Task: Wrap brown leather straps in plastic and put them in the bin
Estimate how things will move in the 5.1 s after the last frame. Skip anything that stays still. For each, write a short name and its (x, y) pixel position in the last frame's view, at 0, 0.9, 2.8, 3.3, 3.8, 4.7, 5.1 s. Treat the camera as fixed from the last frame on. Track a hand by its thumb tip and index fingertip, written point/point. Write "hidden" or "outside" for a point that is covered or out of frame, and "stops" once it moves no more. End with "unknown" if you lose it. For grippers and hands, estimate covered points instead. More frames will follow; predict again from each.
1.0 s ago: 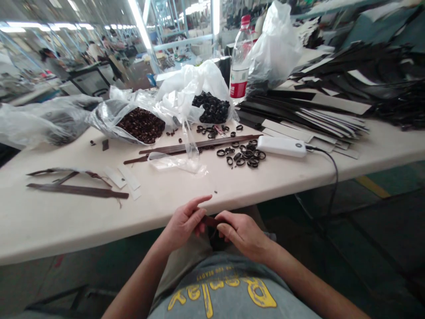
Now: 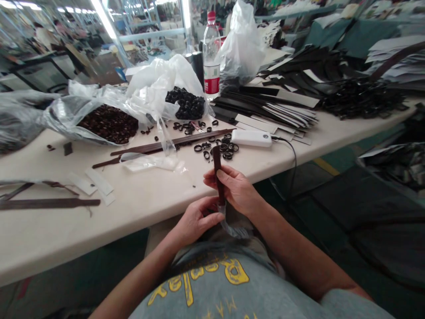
brown leather strap: (221, 195) (152, 204) (126, 246) outside hidden hidden hidden
clear plastic sleeve: (232, 228) (171, 216) (138, 249) outside hidden hidden hidden
clear plastic sleeve: (145, 162) (145, 162) (145, 162) (145, 162) (145, 162) (145, 162) (138, 180)
left hand: (224, 215)/(225, 201) (129, 190)/(136, 188) (69, 240)/(80, 231) outside unknown
right hand: (217, 170)/(211, 173) (215, 223)/(208, 235) unknown

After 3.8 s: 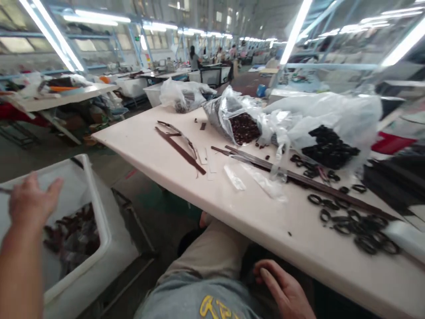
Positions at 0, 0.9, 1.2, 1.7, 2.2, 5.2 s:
clear plastic sleeve: (235, 178) (235, 178) (231, 177) (245, 211) (244, 217) (183, 189)
right hand: (257, 266)/(253, 269) (251, 276)/(246, 283) (252, 280)/(248, 287) (274, 236)/(255, 240) (248, 205)/(249, 212) unknown

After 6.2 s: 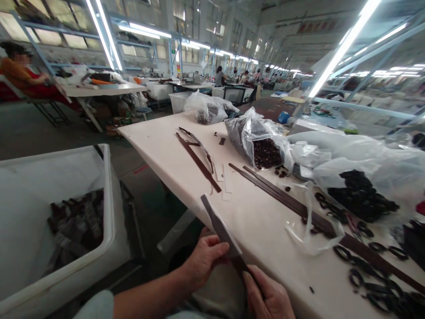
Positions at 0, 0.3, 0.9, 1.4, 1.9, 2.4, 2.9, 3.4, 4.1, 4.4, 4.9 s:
brown leather strap: (236, 257) (239, 269) (241, 264) (241, 274) (243, 268) (244, 266) (247, 278) (257, 306) (264, 302) (261, 287) (253, 286)
clear plastic sleeve: (203, 213) (206, 213) (223, 231) (227, 248) (237, 257) (242, 263) (242, 266) (252, 295) (272, 315) outside outside
left hand: (229, 245)/(232, 245) (224, 235)/(224, 237) (236, 247)/(239, 246) (226, 232)/(227, 234) (247, 263)/(249, 264) (239, 247)/(242, 247) (242, 251)/(244, 253) (235, 242)/(237, 248) (243, 255)/(242, 248) (257, 266)/(255, 249) (258, 281)/(253, 255)
right hand: (244, 275)/(238, 278) (246, 280)/(240, 291) (245, 279)/(244, 296) (242, 283)/(246, 306) (243, 276)/(240, 290) (245, 276)/(244, 295) (245, 277)/(247, 298) outside outside (265, 296)/(261, 285) (246, 287)/(248, 295)

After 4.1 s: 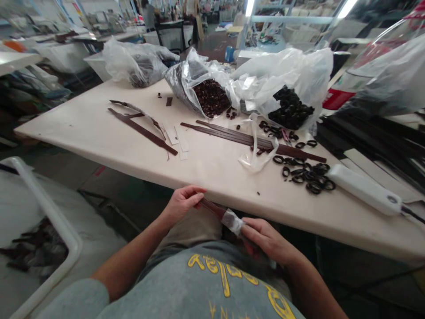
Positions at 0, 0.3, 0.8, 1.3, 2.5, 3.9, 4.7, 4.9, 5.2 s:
brown leather strap: (226, 218) (223, 210) (220, 212) (226, 215) (305, 230) (268, 227) (267, 229) (265, 229) (262, 227)
clear plastic sleeve: (233, 222) (248, 233) (274, 253) hidden (319, 281) hidden hidden hidden hidden
small dark leather loop: hidden hidden hidden hidden (270, 149) (263, 221) (267, 226) (266, 227) (261, 225)
left hand: (204, 195)/(205, 191) (216, 198)/(216, 187) (221, 207)/(218, 192) (226, 192)/(224, 185) (269, 153)/(266, 150) (269, 232)/(261, 226) (269, 229)/(261, 220) (270, 231)/(260, 222) (265, 228)/(255, 220)
right hand: (240, 223)/(241, 238) (226, 214)/(225, 208) (216, 215)/(220, 219) (229, 218)/(231, 227) (311, 226)/(292, 238) (276, 233)/(271, 242) (271, 235)/(266, 242) (268, 234)/(265, 242) (267, 232)/(261, 239)

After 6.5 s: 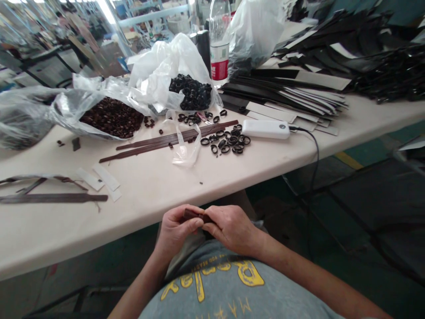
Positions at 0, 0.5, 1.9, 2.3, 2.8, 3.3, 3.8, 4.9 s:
brown leather strap: (203, 218) (205, 221) (254, 195) (225, 216) (210, 238) (210, 226) (197, 233) (207, 234)
clear plastic sleeve: hidden hidden (251, 199) (230, 211) (229, 215) (228, 218) hidden hidden
left hand: (203, 220)/(202, 214) (207, 225)/(207, 216) (213, 242)/(218, 238) (196, 235)/(206, 233) (205, 242)/(205, 244) (168, 235)/(167, 238) (187, 236)/(186, 238) (200, 239)/(206, 236)
right hand: (202, 225)/(208, 224) (205, 230)/(211, 231) (291, 145)/(281, 147) (310, 150)/(325, 139) (209, 246)/(209, 241) (224, 225)/(222, 226) (205, 237)/(203, 238) (207, 227)/(210, 231)

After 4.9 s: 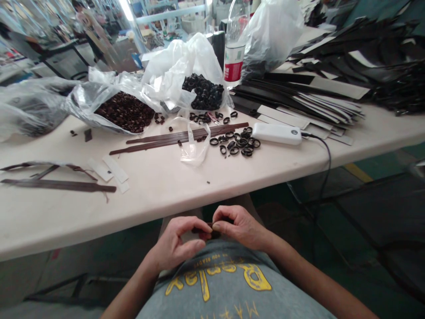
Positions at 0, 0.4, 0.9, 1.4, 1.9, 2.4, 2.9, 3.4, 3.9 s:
brown leather strap: (212, 233) (210, 224) (207, 220) (207, 221) (203, 217) (207, 219) (204, 218) (204, 217) (209, 221)
left hand: (205, 237)/(211, 235) (202, 224)/(204, 224) (202, 216)/(201, 213) (199, 214)/(201, 204) (210, 220)/(210, 219) (199, 211)/(199, 217) (200, 212)/(199, 220) (201, 216)/(201, 224) (209, 220)/(211, 230)
right hand: (213, 226)/(215, 230) (212, 229)/(213, 231) (209, 224)/(209, 227) (211, 222)/(214, 230) (211, 221)/(211, 228) (212, 221)/(212, 227) (207, 222)/(207, 227) (208, 219)/(211, 227) (210, 217)/(213, 224)

